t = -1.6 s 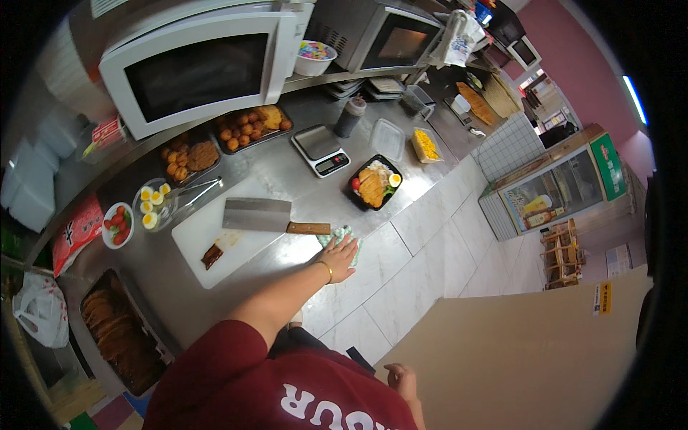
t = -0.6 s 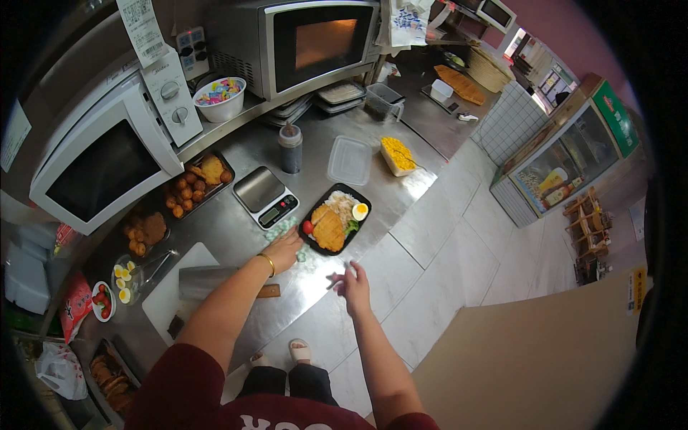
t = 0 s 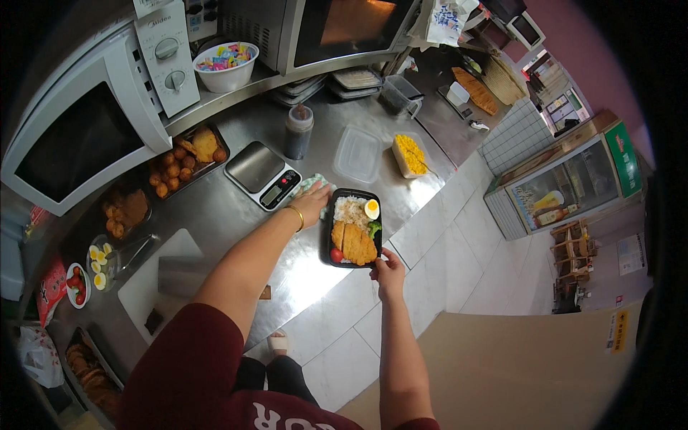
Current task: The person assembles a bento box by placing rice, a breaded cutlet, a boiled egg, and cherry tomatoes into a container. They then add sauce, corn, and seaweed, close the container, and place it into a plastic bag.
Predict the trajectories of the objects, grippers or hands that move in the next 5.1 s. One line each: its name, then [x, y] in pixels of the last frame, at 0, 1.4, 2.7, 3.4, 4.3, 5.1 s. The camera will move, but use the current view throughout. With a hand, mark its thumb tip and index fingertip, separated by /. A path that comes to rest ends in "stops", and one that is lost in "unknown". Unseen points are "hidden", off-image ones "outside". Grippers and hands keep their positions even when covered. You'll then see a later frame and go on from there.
green and white striped cloth: [313, 189] [378, 204] [262, 245] [236, 222] [234, 317] [145, 353]
black bento box with rice, cutlet and egg: [355, 228] [308, 219] stops
left hand: [311, 213]/[326, 194] [235, 366]/[231, 348] [188, 385]/[183, 375] [178, 404]/[170, 395] [183, 413]/[180, 406] outside
right hand: [377, 258]/[377, 249] [356, 211]/[355, 196] [272, 253]/[263, 235] [242, 233]/[228, 231] [250, 318]/[239, 312] [153, 358]/[143, 347]

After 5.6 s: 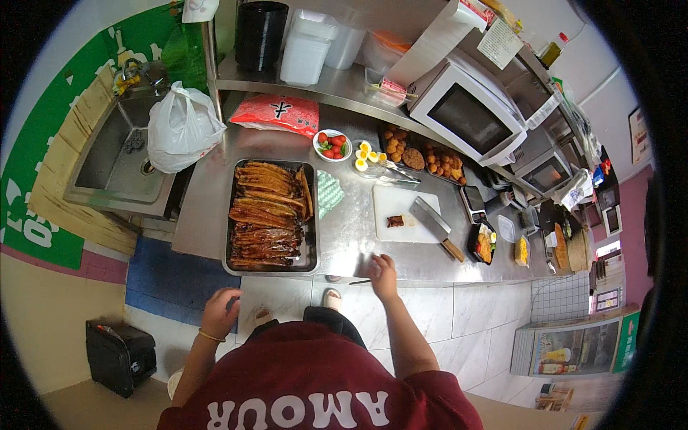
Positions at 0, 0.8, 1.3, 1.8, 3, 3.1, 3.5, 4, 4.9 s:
metal tongs: [397, 174] [389, 179] [426, 212] [403, 225] [307, 233] [301, 236] [310, 220] [302, 238] [403, 212]
small piece of braised meat: [394, 221] [394, 221] [394, 221] [386, 227] [300, 256] [302, 262] stops
braised meat strip: hidden hidden hidden hidden hidden hidden hidden [283, 261] [373, 226]
left hand: [237, 302]/[238, 294] [278, 303]/[276, 294] [274, 285]/[273, 277] [269, 282]/[268, 272] [244, 306]/[241, 298] [241, 311]/[238, 304] [234, 311]/[232, 305] [239, 329]/[239, 326] [246, 334]/[244, 332]
right hand: [371, 268]/[373, 256] [398, 190]/[402, 174] [432, 215]/[433, 221] [413, 227]/[414, 231] [321, 221]/[317, 219] [315, 224]/[308, 220] [328, 215]/[324, 210] [319, 231]/[322, 231] [418, 210]/[416, 208]

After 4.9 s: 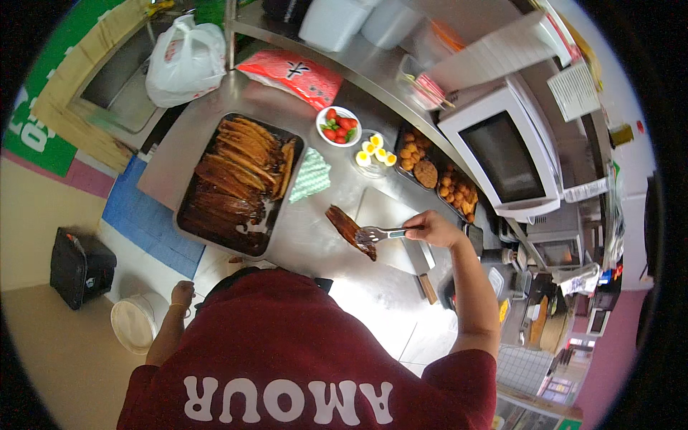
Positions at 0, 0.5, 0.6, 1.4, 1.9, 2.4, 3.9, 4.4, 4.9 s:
metal tongs: [385, 233] [411, 232] [422, 233] [430, 259] [308, 213] [255, 232] [414, 232] [426, 235] [422, 243]
braised meat strip: [350, 232] [385, 241] stops
pair of braised meat strips: hidden hidden hidden hidden hidden [226, 237] [391, 225] stops
left hand: [192, 288]/[193, 284] [192, 295]/[192, 293] [191, 295]/[192, 291] [206, 281]/[204, 278] [202, 299]/[202, 299] [187, 299]/[189, 298] [171, 228]/[165, 218] [164, 230]/[158, 220] [162, 230]/[154, 220]
right hand: [405, 236]/[404, 232] [428, 244]/[429, 234] [432, 252]/[437, 241] [428, 284]/[438, 281] [331, 225]/[334, 222] [263, 230]/[288, 225] [426, 231]/[431, 233] [439, 240]/[442, 239] [436, 247]/[439, 249]

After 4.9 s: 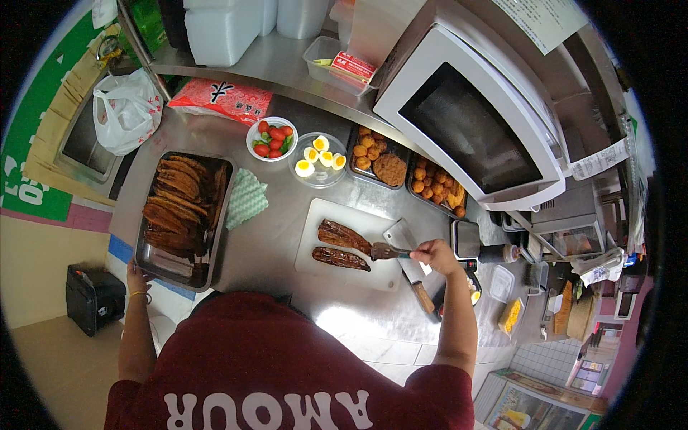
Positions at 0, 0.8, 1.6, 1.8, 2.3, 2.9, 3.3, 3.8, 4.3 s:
metal tongs: [394, 253] [363, 221] [367, 215] [371, 219] [331, 210] [207, 251] [200, 239] [210, 249] [207, 234]
left hand: [139, 264]/[132, 256] [140, 266]/[136, 258] [142, 264]/[139, 256] [144, 265]/[142, 256] [152, 264]/[148, 254] stops
right hand: [411, 256]/[418, 257] [372, 233]/[384, 218] [376, 228]/[387, 214] [380, 230]/[391, 216] [340, 225]/[358, 215] [212, 264]/[225, 251] [205, 249]/[218, 233] [219, 251]/[232, 245] [223, 236]/[234, 234]

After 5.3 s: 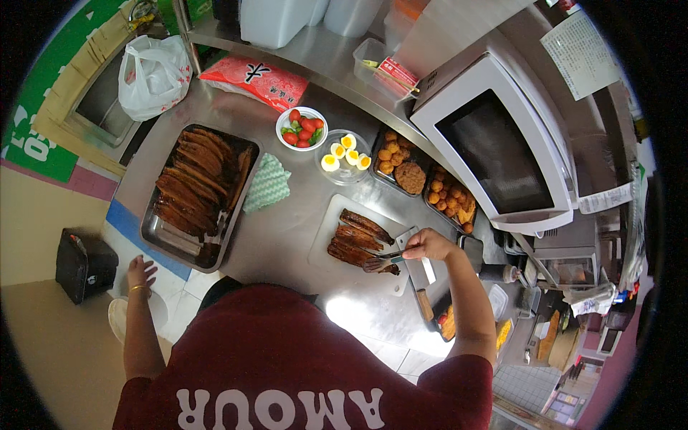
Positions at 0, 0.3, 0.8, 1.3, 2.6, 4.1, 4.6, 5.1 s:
metal tongs: [387, 259] [382, 253] [381, 241] [242, 233] [192, 241] [375, 257] [299, 253] [201, 236]
braised meat strip: hidden hidden hidden [175, 224] [175, 218] [364, 236] stops
left hand: [139, 257]/[141, 257] [149, 305]/[153, 305] [158, 279]/[159, 279] [171, 299]/[174, 301] [168, 288]/[170, 289] [185, 289]/[185, 287] [179, 291]/[182, 295] [167, 291]/[169, 292]
right hand: [403, 256]/[410, 257] [398, 249]/[404, 250] [404, 245]/[413, 238] [261, 242]/[275, 247] [201, 243]/[200, 258] [386, 267]/[383, 277] [316, 267]/[314, 279] [211, 244]/[213, 258]

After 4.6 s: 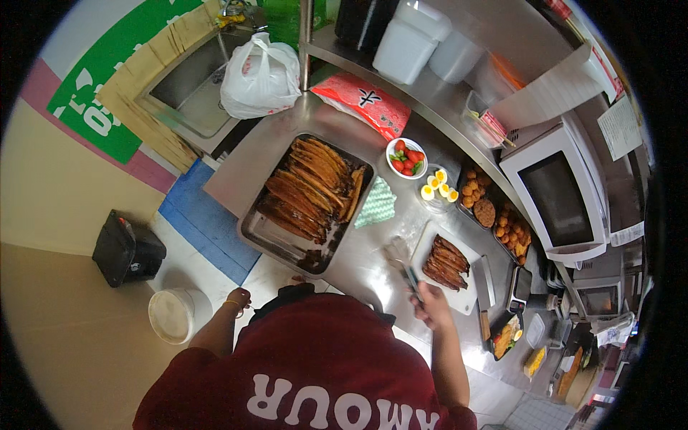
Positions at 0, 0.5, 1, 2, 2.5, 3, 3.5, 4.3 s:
metal tongs: [405, 268] [309, 241] [295, 244] [459, 294] [455, 289] [481, 250] [447, 217] [457, 225]
braised meat strip: [290, 221] [290, 221] [292, 220] [454, 268] [448, 266] stops
left hand: [248, 293]/[250, 297] [233, 292]/[234, 292] [229, 291]/[230, 291] [246, 277]/[246, 276] [257, 288]/[257, 285] [263, 303]/[262, 300] [256, 339]/[255, 338] [383, 301]/[376, 299]
right hand: [420, 281]/[411, 293] [321, 250]/[316, 264] [304, 253]/[297, 263] [464, 312]/[457, 316] [462, 304]/[456, 310] [480, 268]/[486, 263] [451, 231]/[463, 218] [457, 383]/[460, 380]

